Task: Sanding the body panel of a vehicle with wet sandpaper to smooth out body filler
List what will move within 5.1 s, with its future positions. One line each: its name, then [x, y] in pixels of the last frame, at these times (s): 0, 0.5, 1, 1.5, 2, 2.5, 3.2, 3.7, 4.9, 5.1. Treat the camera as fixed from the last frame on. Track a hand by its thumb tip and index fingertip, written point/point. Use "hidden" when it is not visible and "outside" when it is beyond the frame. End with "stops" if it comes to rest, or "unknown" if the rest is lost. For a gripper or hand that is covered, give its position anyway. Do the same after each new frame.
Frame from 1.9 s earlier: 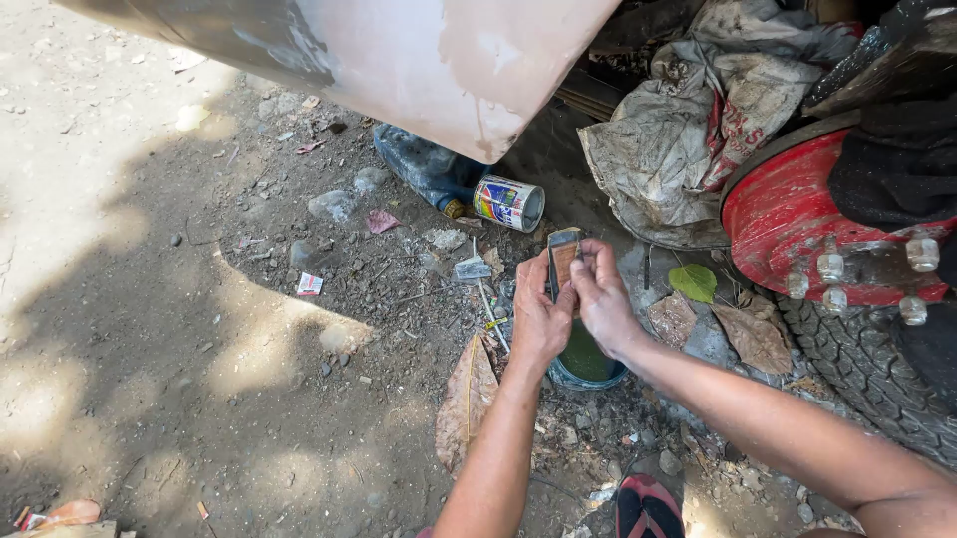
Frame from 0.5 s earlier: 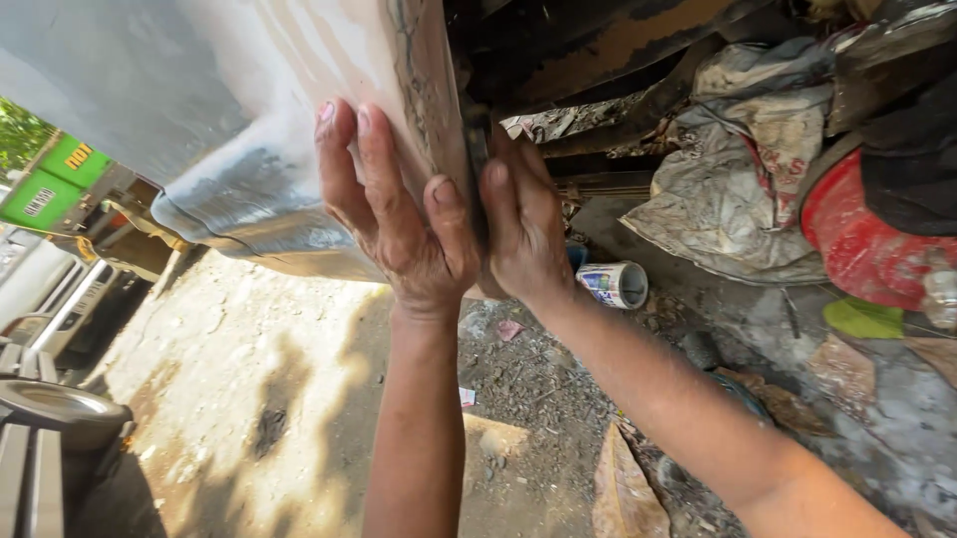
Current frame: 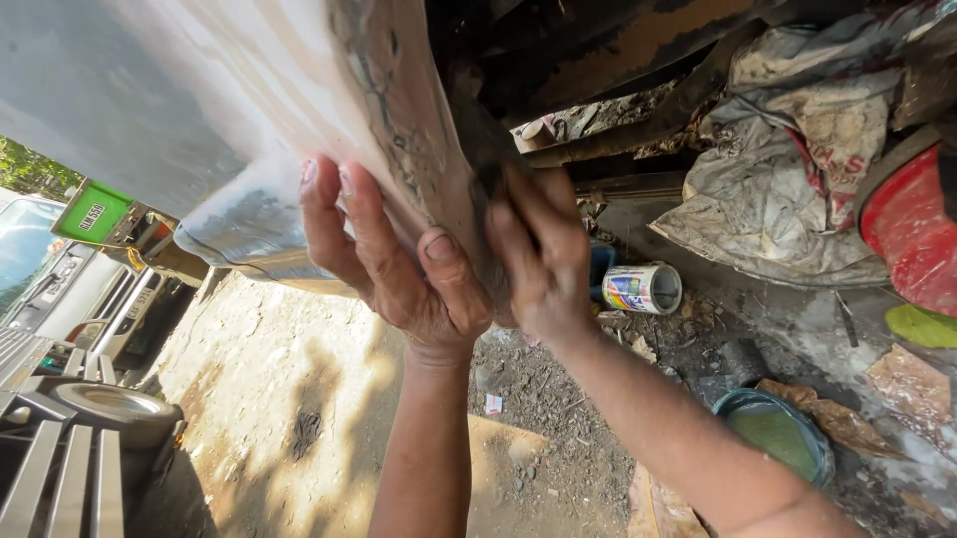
sanding block wrapped in gray sandpaper: [489, 202] [481, 188] [482, 198] [483, 207] [485, 225] [481, 229] [495, 233] [493, 227] [485, 203] [505, 229]
left hand: [427, 235]/[356, 178] [434, 245]/[360, 193] [437, 248]/[363, 194] [433, 251]/[360, 200] [437, 252]/[365, 202] [434, 254]/[359, 203] [432, 254]/[360, 210] [433, 260]/[359, 216] [446, 267]/[375, 222] [445, 263]/[370, 218]
right hand: [496, 212]/[494, 163] [491, 201]/[491, 154] [496, 201]/[474, 170] [486, 228]/[481, 166] [493, 245]/[476, 185] [485, 254]/[482, 192] [505, 246]/[497, 197] [505, 242]/[494, 192] [499, 231]/[479, 166] [517, 250]/[505, 205]

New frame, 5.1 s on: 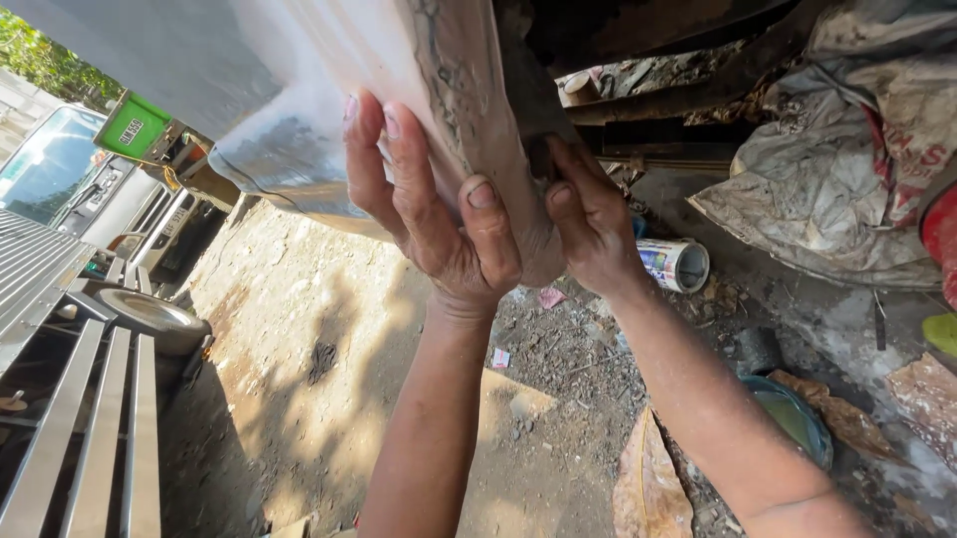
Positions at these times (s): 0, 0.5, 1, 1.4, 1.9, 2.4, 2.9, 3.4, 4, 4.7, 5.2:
sanding block wrapped in gray sandpaper: [544, 169] [528, 145] [527, 174] [539, 168] [543, 154] [528, 132] [537, 148] [526, 140] [531, 149] [529, 174] [525, 138]
left hand: [474, 185]/[402, 119] [478, 183]/[408, 122] [480, 200]/[400, 140] [511, 200]/[416, 150] [520, 210]/[429, 150] [485, 198]/[414, 152] [489, 193]/[411, 145] [485, 201]/[419, 160] [493, 203]/[425, 164] [481, 207]/[419, 159] [483, 212]/[420, 164]
right hand: [553, 192]/[549, 144] [535, 166]/[526, 95] [535, 196]/[531, 138] [547, 186]/[536, 134] [550, 176]/[538, 128] [545, 162]/[520, 103] [560, 170]/[527, 130] [556, 152]/[515, 113] [540, 172]/[531, 132] [529, 188]/[529, 142] [521, 163]/[522, 108]

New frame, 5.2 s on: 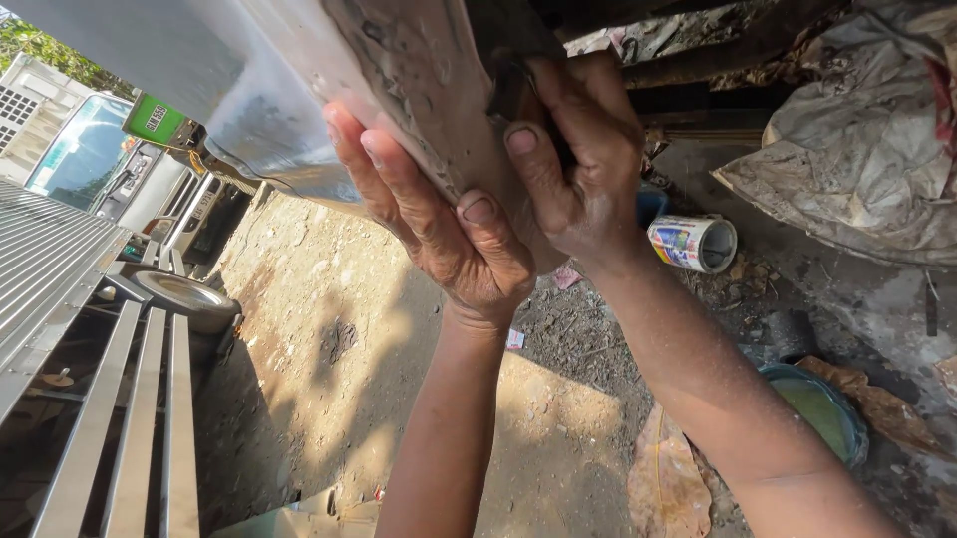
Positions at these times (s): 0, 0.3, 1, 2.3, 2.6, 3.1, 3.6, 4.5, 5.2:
sanding block wrapped in gray sandpaper: [516, 102] [512, 106] [516, 119] [526, 140] [512, 127] [540, 144] [514, 94] [619, 86] [712, 87]
left hand: [469, 195]/[383, 145] [464, 191]/[375, 143] [459, 191]/[375, 139] [451, 191]/[358, 142] [449, 198]/[367, 154] [447, 202]/[363, 155] [451, 198]/[367, 143] [500, 256]/[483, 156] [502, 245]/[484, 106]
right hand: [510, 134]/[513, 62] [508, 136]/[505, 66] [513, 150]/[509, 89] [528, 163]/[517, 104] [510, 159]/[509, 82] [542, 171]/[528, 119] [514, 129]/[492, 83] [647, 73]/[629, 131] [761, 60]/[694, 94]

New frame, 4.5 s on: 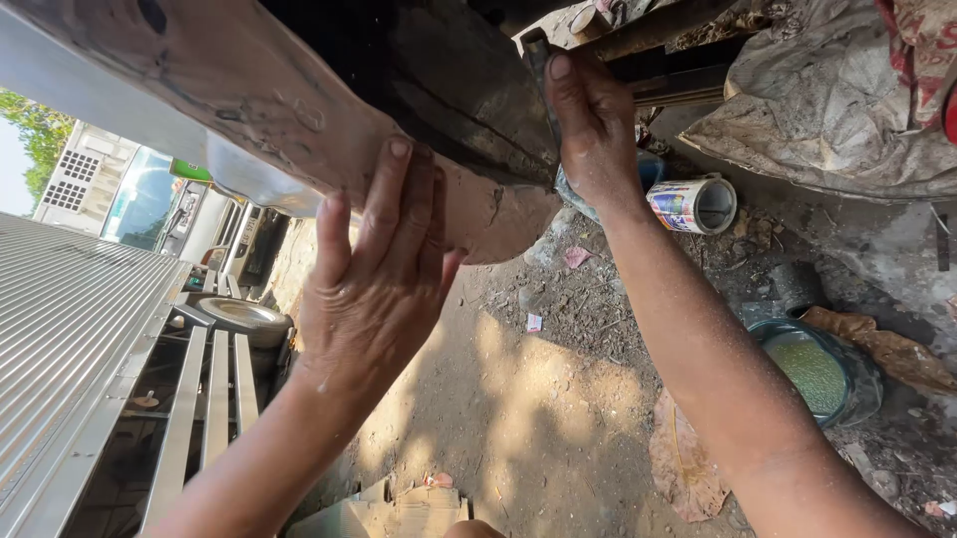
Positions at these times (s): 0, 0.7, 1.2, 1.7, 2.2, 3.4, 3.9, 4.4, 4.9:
sanding block wrapped in gray sandpaper: [543, 82] [619, 71] [518, 99] [428, 104] [428, 137] [416, 140] [425, 162] [421, 165] [417, 168]
left hand: [460, 246]/[425, 162] [457, 236]/[416, 122] [490, 260]/[506, 244] [414, 190]/[302, 154] [395, 194]/[305, 151] [373, 216]/[304, 167] [381, 210]/[301, 168] [384, 215]/[314, 170] [382, 215]/[310, 171]
right hand: [562, 68]/[562, 119] [651, 42]/[611, 79] [534, 109]/[501, 109] [433, 128]/[427, 71] [433, 154]/[439, 167] [410, 141]/[406, 98] [420, 172]/[426, 132] [407, 130]/[411, 145] [410, 183]/[412, 130]

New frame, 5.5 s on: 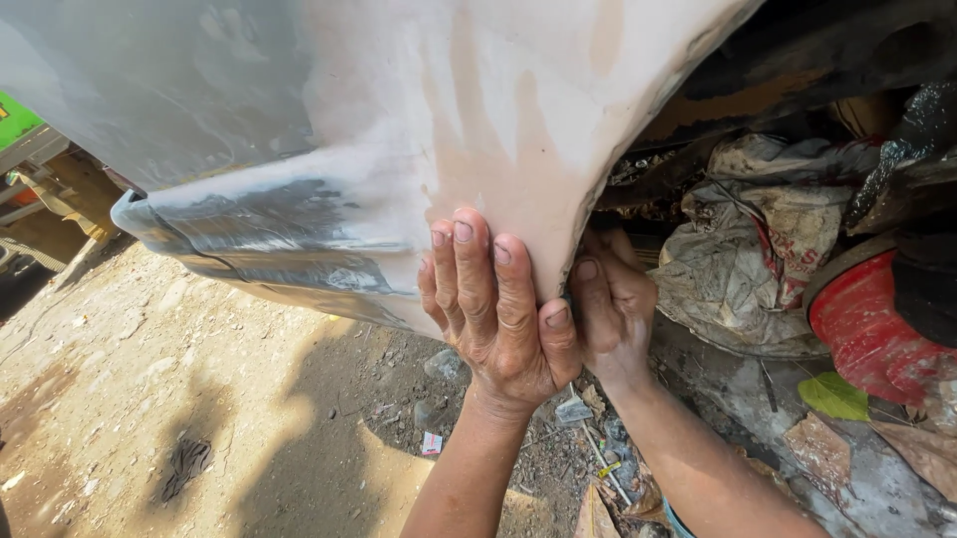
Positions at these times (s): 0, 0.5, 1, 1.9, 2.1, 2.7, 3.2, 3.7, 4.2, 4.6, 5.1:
sanding block wrapped in gray sandpaper: [577, 262] [582, 262] [587, 262] [582, 273] [593, 238] [598, 222] [588, 272] [599, 233] [591, 266] [588, 234] [595, 251]
left hand: [559, 301]/[511, 237] [560, 302]/[518, 240] [563, 303]/[518, 241] [565, 298]/[521, 239] [565, 304]/[524, 241] [565, 303]/[525, 241] [571, 302]/[527, 240] [570, 304]/[530, 245] [574, 302]/[534, 242] [567, 307]/[523, 249] [574, 315]/[533, 255]
right hand: [582, 269]/[553, 265] [561, 224]/[563, 216] [613, 246]/[572, 214] [583, 286]/[577, 243] [593, 246]/[582, 201] [598, 232]/[587, 192] [590, 285]/[582, 240] [599, 241]/[590, 189] [590, 283]/[592, 238] [591, 251]/[587, 204] [602, 273]/[590, 218]

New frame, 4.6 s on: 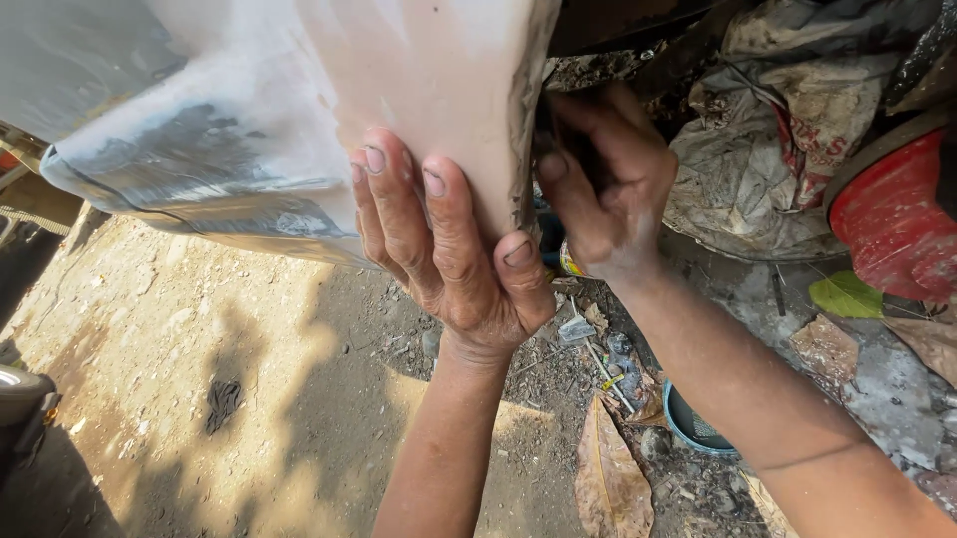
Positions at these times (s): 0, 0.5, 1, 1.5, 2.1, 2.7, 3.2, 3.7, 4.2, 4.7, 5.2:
sanding block wrapped in gray sandpaper: [544, 142] [550, 163] [549, 185] [548, 122] [564, 197] [715, 240] [674, 261] [672, 251] [611, 186] [545, 144] hidden
left hand: [514, 236]/[445, 167] [523, 245]/[457, 174] [518, 243]/[450, 173] [513, 242]/[443, 179] [531, 263]/[473, 195] [595, 274]/[634, 200] [587, 322]/[563, 234] [573, 266]/[582, 111] [541, 321]/[592, 96] [703, 128]/[604, 165] [665, 155]/[592, 189]
right hand: [546, 163]/[542, 103] [558, 189]/[544, 120] [548, 206]/[546, 147] [548, 145]/[541, 74] [572, 227]/[563, 173] [768, 192]/[681, 166] [701, 217]/[666, 222] [700, 214]/[661, 188] [641, 201]/[574, 165] [582, 164]/[515, 157] [515, 158]/[492, 160]

